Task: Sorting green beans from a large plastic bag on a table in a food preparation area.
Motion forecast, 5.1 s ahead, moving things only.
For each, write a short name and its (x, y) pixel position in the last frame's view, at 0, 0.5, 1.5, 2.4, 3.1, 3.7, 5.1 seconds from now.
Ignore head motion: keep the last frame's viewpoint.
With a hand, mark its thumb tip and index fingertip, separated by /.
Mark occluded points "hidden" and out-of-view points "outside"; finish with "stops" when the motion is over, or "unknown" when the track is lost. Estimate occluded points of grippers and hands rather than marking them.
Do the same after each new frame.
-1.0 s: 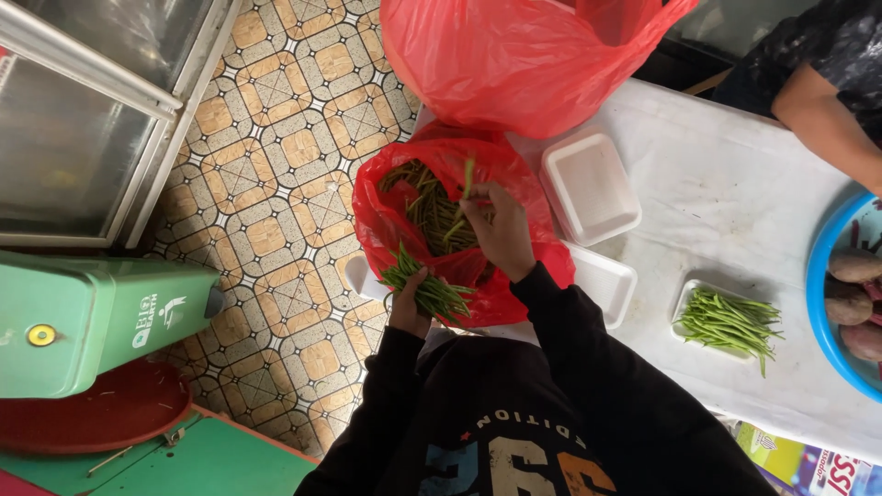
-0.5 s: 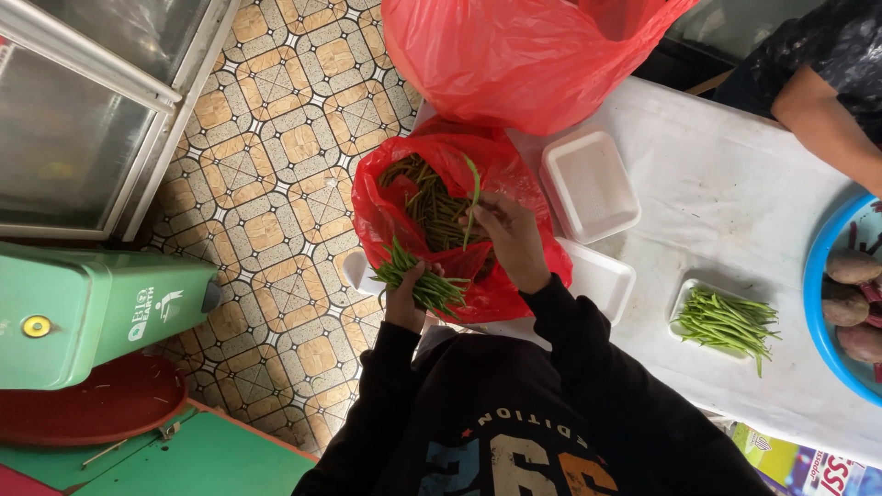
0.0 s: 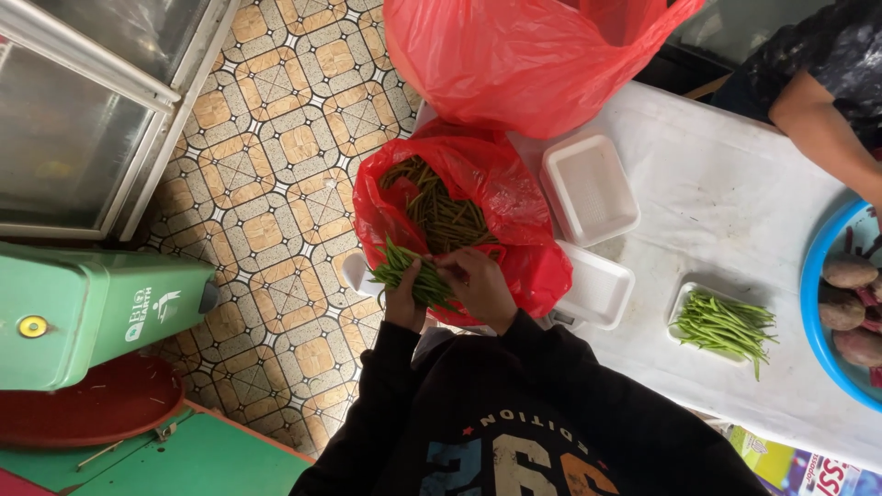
bunch of green beans: (415, 278) (399, 296) (409, 281) (428, 275) (399, 299) (412, 286) (405, 292)
single curved green bean: hidden hidden (435, 200) (425, 246) hidden hidden hidden
left hand: (419, 260)/(417, 254) (402, 279)/(399, 275) (408, 261)/(407, 258) (426, 256)/(435, 246) (401, 281)/(401, 280) (413, 271)/(412, 272) (408, 278)/(409, 268)
right hand: (437, 269)/(437, 262) (435, 210)/(435, 201) (461, 210)/(473, 209) (452, 276)/(452, 266) (434, 215)/(428, 209) (461, 286)/(459, 284) (470, 239)/(470, 228)

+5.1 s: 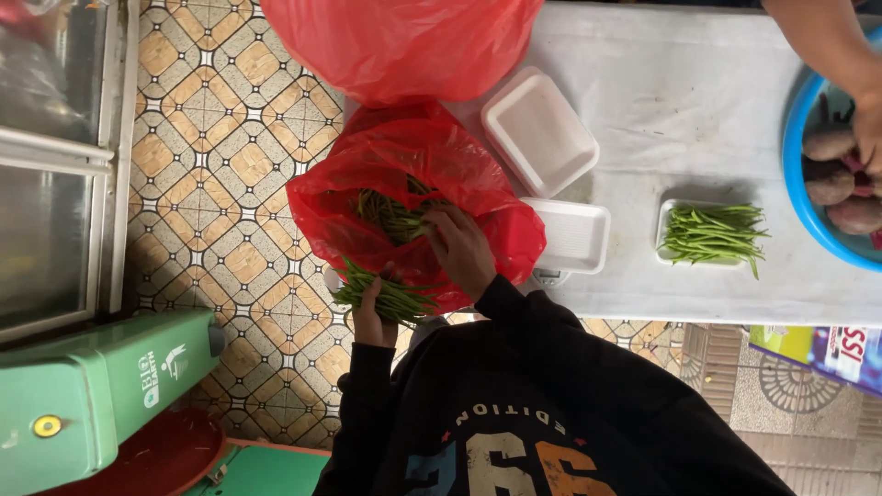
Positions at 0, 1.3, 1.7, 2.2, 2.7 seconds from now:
bunch of green beans: (383, 295) (430, 284) (439, 280) (398, 302) (423, 295)
left hand: (381, 281)/(380, 269) (446, 277)/(434, 259) (453, 271)/(453, 270) (415, 295)/(408, 280) (437, 289)/(430, 278)
right hand: (426, 226)/(424, 215) (453, 263)/(459, 253) (514, 259)/(542, 224) (435, 270)/(428, 242) (518, 258)/(516, 245)

